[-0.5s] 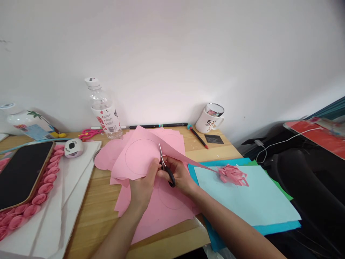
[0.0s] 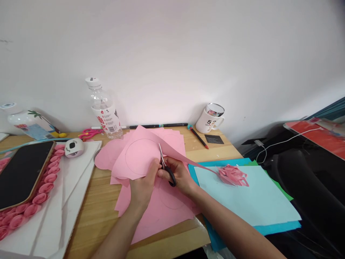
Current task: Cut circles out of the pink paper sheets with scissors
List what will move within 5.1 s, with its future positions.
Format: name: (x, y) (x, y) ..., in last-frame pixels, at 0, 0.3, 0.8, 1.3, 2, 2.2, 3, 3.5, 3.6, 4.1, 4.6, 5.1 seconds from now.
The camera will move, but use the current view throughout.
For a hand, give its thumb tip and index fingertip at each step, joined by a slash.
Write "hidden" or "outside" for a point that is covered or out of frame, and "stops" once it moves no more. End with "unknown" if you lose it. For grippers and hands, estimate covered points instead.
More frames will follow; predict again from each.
left hand: (158, 160)/(158, 162) (157, 160)/(158, 162) (158, 160)/(157, 161) (158, 160)/(158, 162) (157, 160)/(154, 156) (156, 159)/(153, 156) (154, 158)/(153, 158) (150, 158)/(155, 163) (148, 156)/(152, 159) (156, 159)/(153, 156) (158, 159)/(150, 152) (157, 159)/(150, 153)

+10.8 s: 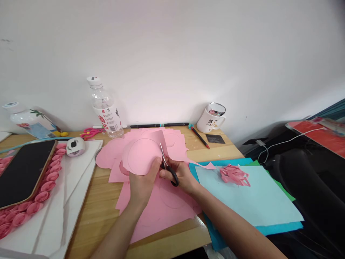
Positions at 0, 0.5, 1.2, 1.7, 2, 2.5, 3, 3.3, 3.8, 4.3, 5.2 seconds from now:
left hand: (159, 158)/(152, 152) (158, 158)/(152, 152) (156, 156)/(150, 151) (155, 155)/(153, 155) (153, 155)/(154, 163) (159, 157)/(157, 163) (161, 160)/(158, 166) (161, 160)/(158, 166) (160, 160)/(157, 169) (159, 159)/(158, 164) (154, 156)/(153, 159)

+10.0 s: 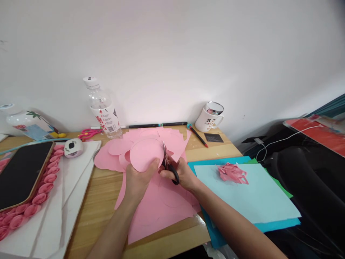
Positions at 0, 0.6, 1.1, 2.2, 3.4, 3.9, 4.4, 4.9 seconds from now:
right hand: (158, 177)/(168, 173) (158, 177)/(168, 172) (159, 173)/(169, 172) (159, 170)/(163, 174) (157, 172)/(164, 168) (161, 173)/(171, 174) (163, 174)/(170, 175) (164, 174)/(163, 175)

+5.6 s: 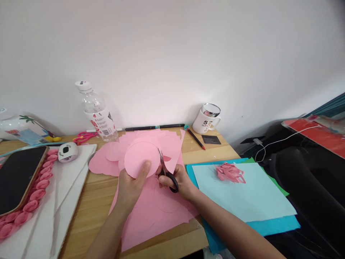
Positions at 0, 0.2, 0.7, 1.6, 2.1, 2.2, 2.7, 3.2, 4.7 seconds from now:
right hand: (156, 181)/(157, 181) (156, 183)/(161, 181) (157, 183)/(167, 179) (158, 179)/(161, 180) (156, 179)/(156, 176) (155, 180)/(156, 177) (155, 181)/(164, 178) (156, 182)/(159, 175) (154, 185)/(159, 180)

